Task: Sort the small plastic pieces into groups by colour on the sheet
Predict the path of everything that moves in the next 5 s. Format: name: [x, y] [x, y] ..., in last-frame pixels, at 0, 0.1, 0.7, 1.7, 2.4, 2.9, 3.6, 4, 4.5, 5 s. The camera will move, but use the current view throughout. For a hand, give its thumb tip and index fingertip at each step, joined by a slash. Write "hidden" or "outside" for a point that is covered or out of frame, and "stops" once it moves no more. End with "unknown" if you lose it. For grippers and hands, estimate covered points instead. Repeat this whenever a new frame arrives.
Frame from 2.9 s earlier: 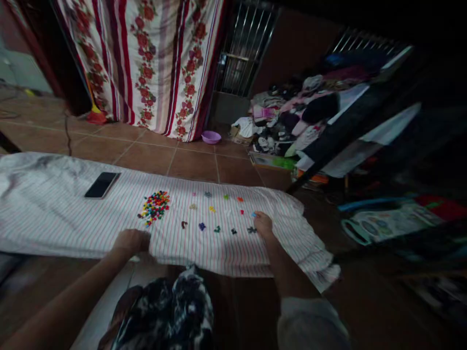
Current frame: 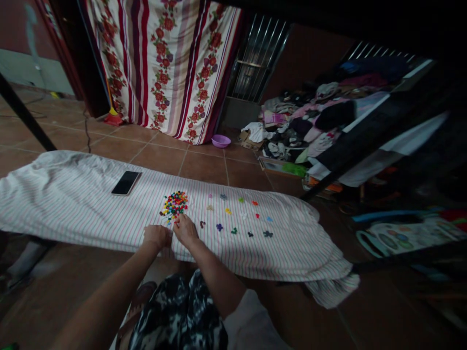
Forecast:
red plastic piece: [176, 220] [176, 221] [191, 219] hidden [257, 216] stops
right hand: [176, 224]/[175, 223] [177, 225]/[176, 223] [192, 221]/[188, 219] unknown

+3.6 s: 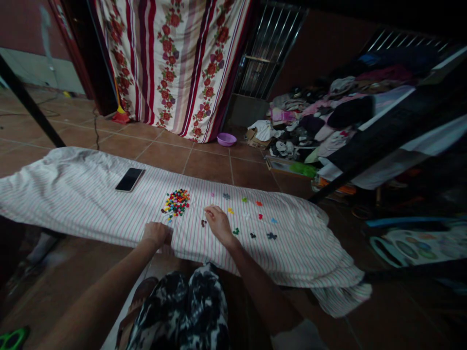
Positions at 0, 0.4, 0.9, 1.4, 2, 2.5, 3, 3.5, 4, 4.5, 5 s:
light blue plastic piece: hidden hidden [172, 220] [177, 222] [242, 226] [278, 226] [276, 222] stops
right hand: [208, 214]/[203, 212] [172, 223]/[172, 220] [171, 223]/[171, 220] [177, 227]/[175, 225] [241, 230]/[239, 226] [283, 230]/[278, 226] [279, 227]/[276, 224] [279, 227]/[275, 225] [274, 221]/[270, 218] [208, 213]/[203, 212] [183, 217]/[177, 215]

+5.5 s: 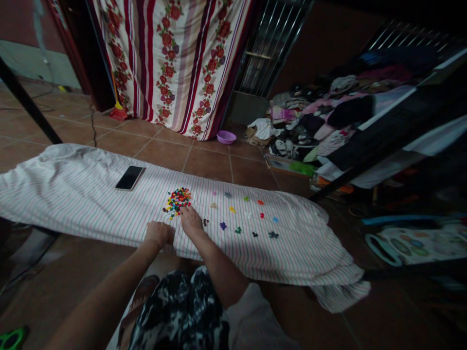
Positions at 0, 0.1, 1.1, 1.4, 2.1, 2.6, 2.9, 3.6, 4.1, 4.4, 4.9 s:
dark green plastic piece: [182, 210] [183, 210] [241, 223] [241, 225] [239, 230] stops
dark green plastic piece: hidden hidden hidden hidden hidden hidden hidden hidden [186, 204] [185, 206] [199, 209]
right hand: [184, 214]/[181, 213] [185, 215]/[181, 213] [244, 229]/[239, 223] [244, 229]/[238, 223] [236, 230]/[234, 227] [238, 227]/[234, 225] [226, 219]/[221, 216] [189, 210]/[182, 209] [186, 209]/[183, 209] [187, 210]/[184, 209] [202, 214]/[197, 211]

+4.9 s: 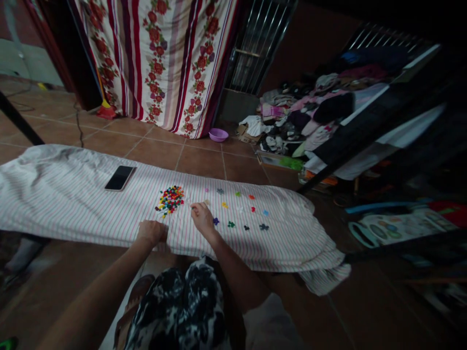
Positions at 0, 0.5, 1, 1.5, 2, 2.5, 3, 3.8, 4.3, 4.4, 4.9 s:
dark green plastic piece: [192, 206] [231, 214] [232, 222] stops
dark green plastic piece: hidden hidden hidden hidden hidden hidden hidden hidden [176, 203] [176, 205] [197, 205]
right hand: [195, 211]/[190, 208] [233, 218]/[228, 214] [234, 223]/[229, 221] [230, 226]/[227, 222] [231, 225]/[228, 221] [231, 223]/[229, 219] [205, 214]/[201, 211] [179, 207]/[174, 206] [177, 207]/[175, 207] [177, 207]/[175, 207] [199, 208]/[195, 204]

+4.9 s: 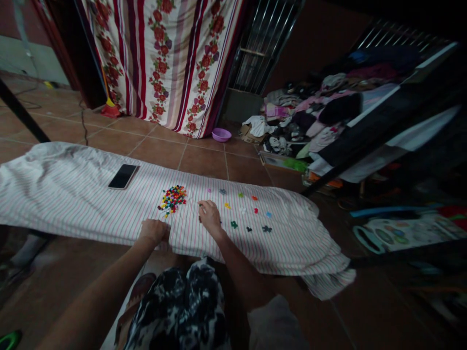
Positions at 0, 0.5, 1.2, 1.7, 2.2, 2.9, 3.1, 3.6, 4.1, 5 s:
dark green plastic piece: [200, 205] [235, 216] [234, 222] stops
right hand: [202, 208]/[197, 204] [239, 220]/[233, 216] [236, 226]/[231, 219] [232, 226]/[228, 220] [231, 226]/[228, 221] [236, 221]/[232, 220] [232, 224]/[228, 222] [217, 216]/[213, 213] [181, 209]/[175, 205] [179, 206]/[177, 204]

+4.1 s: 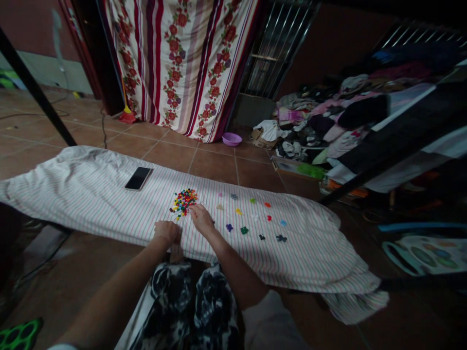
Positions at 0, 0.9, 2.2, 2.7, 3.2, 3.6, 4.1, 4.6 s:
pink plastic piece: hidden [190, 208] [221, 194] stops
right hand: [192, 212]/[186, 209] [190, 210]/[188, 208] [224, 194]/[219, 193] [224, 194]/[219, 191] [221, 192]/[216, 189] [194, 208]/[189, 207] [190, 209]/[185, 208] [189, 207]/[186, 208]

